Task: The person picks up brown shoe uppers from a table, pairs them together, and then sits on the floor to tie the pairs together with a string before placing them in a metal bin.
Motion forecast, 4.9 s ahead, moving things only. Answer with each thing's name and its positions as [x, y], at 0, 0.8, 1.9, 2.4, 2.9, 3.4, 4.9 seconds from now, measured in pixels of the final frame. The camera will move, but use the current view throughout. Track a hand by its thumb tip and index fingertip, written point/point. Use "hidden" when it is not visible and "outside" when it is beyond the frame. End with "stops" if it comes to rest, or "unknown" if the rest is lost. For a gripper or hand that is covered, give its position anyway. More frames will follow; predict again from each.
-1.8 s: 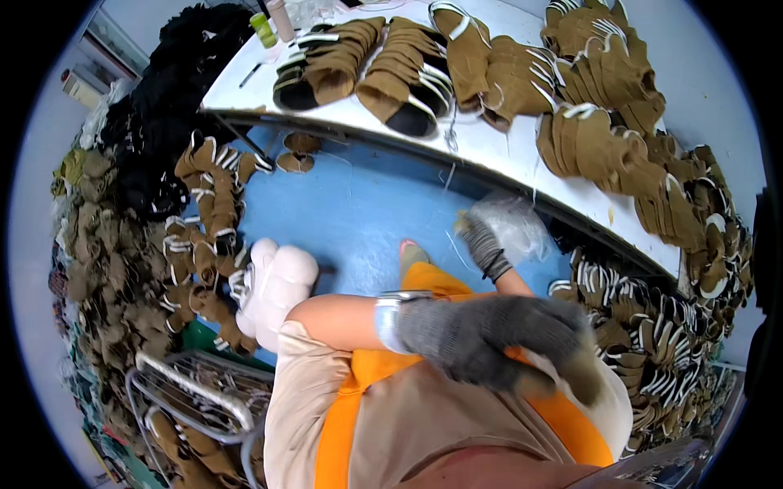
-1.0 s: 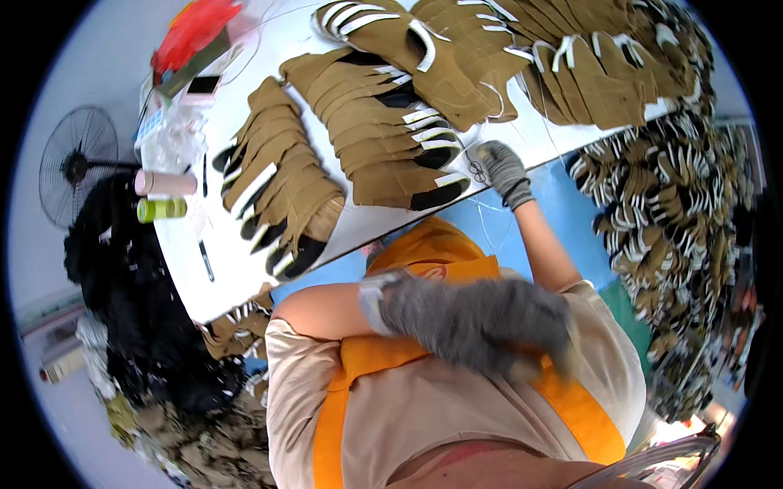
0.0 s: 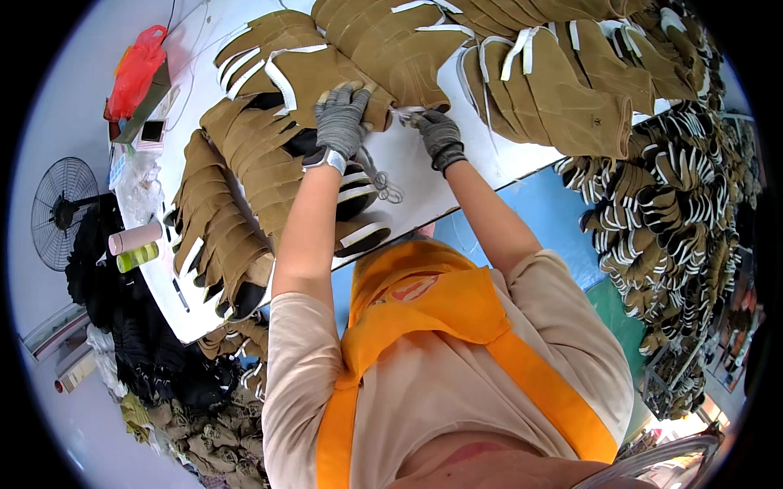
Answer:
brown shoe upper with white trim: [312, 81] [312, 81] [312, 81] [312, 81] [312, 81] [312, 81] [334, 115]
white tying string: [405, 117] [413, 113] [396, 105] [404, 115] [422, 117] [429, 141] [413, 184]
left hand: [371, 127]/[368, 87] [386, 117]/[397, 105] [385, 123]/[388, 104] [378, 127]/[380, 116] [380, 121]/[389, 113] [420, 154]/[417, 143] [276, 105]/[281, 96]
right hand: [411, 118]/[415, 122] [423, 114]/[423, 118] [391, 116]/[391, 120] [423, 101]/[416, 104] [433, 120]/[437, 118] [433, 151]/[430, 140] [396, 135]/[389, 114]

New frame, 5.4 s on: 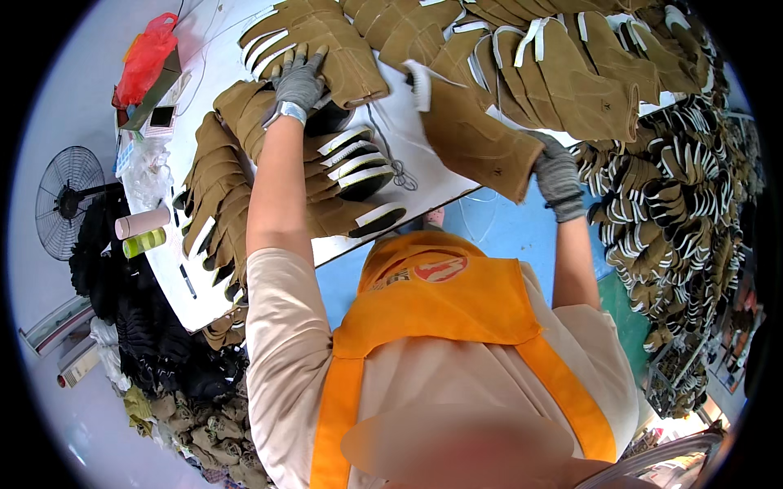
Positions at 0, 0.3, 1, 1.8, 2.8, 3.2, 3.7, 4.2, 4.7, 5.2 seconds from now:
brown shoe upper with white trim: [475, 137] [561, 202] [204, 166] [140, 171] [116, 175] [146, 148] [136, 111] [146, 125] [143, 115] [132, 126]
left hand: [320, 77]/[324, 47] [402, 118]/[416, 92] [246, 186]/[280, 148] [186, 177]/[196, 155] [181, 137]/[167, 120] [141, 153]/[146, 140] [109, 130]/[124, 102] [134, 135]/[173, 99] [202, 126]/[177, 110] [142, 145]/[133, 123]
right hand: [530, 151]/[525, 134] [623, 194]/[615, 175] [335, 105]/[317, 88] [274, 117]/[265, 91] [153, 125]/[169, 106] [206, 76]/[220, 71] [151, 93]/[167, 52] [212, 105]/[201, 111] [241, 86]/[233, 83] [142, 85]/[147, 54]

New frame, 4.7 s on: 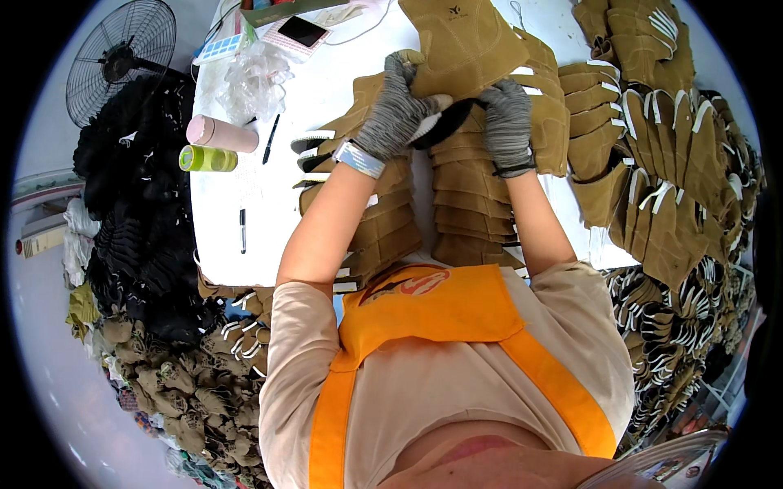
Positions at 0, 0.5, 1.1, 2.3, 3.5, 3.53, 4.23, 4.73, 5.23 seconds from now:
brown shoe upper with white trim: [462, 49] [396, 30] [441, 23] [428, 29] [364, 68] [363, 69] [373, 78] [374, 87] [375, 87]
left hand: [451, 104]/[422, 57] [363, 59]/[357, 19] [373, 75]/[366, 82] [383, 77]/[380, 81] [361, 86]/[359, 74] [361, 84]/[359, 72] [373, 94]/[369, 79] [379, 95]/[371, 80] [342, 118]/[337, 118]
right hand: [492, 93]/[485, 83] outside [476, 8]/[473, 5] [462, 14]/[454, 14] [375, 45]/[383, 40] [375, 45]/[381, 39] [391, 47]/[378, 45] [386, 52]/[377, 50] [384, 51]/[377, 50]

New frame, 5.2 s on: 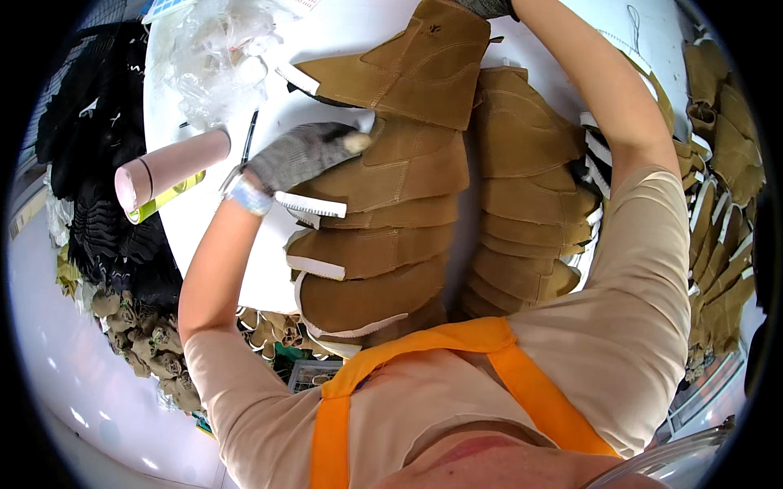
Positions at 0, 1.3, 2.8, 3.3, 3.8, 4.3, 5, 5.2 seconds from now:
brown shoe upper with white trim: [416, 71] [417, 117] [418, 124] [416, 117] [421, 137] [433, 147] [445, 158] [447, 158]
left hand: [363, 149]/[351, 125] [387, 128]/[379, 129] [447, 44]/[435, 42] [462, 55]/[448, 52] [466, 59]/[450, 62] [467, 57]/[454, 60] [457, 69]/[463, 66] [457, 70]/[465, 65]
right hand: [443, 18]/[429, 12] [415, 54]/[410, 55] [451, 27]/[448, 25] [521, 48]/[531, 51] [507, 61]/[527, 62] [510, 75]/[514, 71] [526, 63]/[514, 57] [518, 65]/[503, 65]

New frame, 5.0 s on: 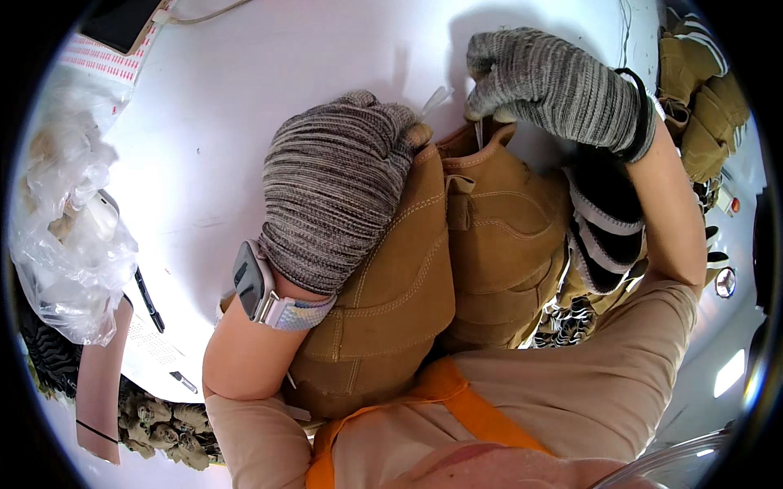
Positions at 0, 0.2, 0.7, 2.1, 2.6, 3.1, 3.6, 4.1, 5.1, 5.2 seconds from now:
brown shoe upper with white trim: hidden hidden hidden [587, 253] [588, 247] [588, 278] [589, 304] [599, 355] [598, 435] [597, 450]
left hand: [403, 147]/[410, 132] [404, 150]/[413, 130] [410, 96]/[397, 89] [635, 207]/[678, 178] [584, 252]/[606, 239] [574, 263]/[600, 240] [571, 260]/[587, 254] [556, 249]/[557, 245] [570, 465]/[589, 415] [566, 478]/[589, 425]
right hand: [503, 106]/[485, 94] [488, 103]/[464, 104] [429, 61]/[414, 44] [567, 295]/[564, 285] [575, 260]/[568, 251] [586, 291]/[578, 279] [591, 312]/[587, 300] [597, 368]/[599, 358] [620, 440]/[633, 413] [615, 463]/[627, 434]

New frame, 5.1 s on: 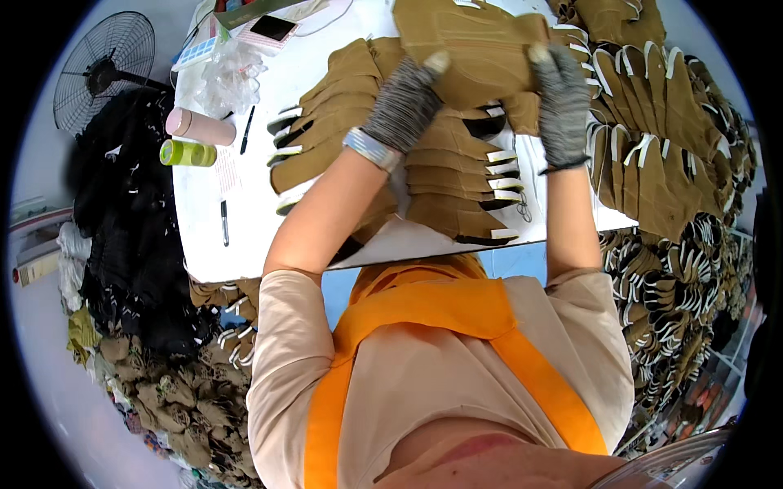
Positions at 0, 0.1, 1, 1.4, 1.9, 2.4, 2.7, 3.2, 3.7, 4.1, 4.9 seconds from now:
brown shoe upper with white trim: [475, 51] [441, 32] [319, 11] [382, 17] outside [418, 15] [415, 11] [407, 10] [385, 17] [390, 20] [388, 24]
left hand: [445, 58]/[452, 53] [407, 38]/[413, 32] [286, 22]/[306, 8] [368, 29]/[366, 19] outside [366, 54]/[384, 50] [365, 36]/[378, 35] [365, 52]/[372, 49] [373, 49]/[377, 50] [367, 53]/[375, 52] [360, 55]/[370, 56]
right hand: [537, 54]/[535, 48] [500, 29]/[500, 31] [433, 31]/[433, 28] outside/[449, 2] outside outside outside outside outside/[380, 5] outside/[384, 8] [390, 6]/[383, 8]

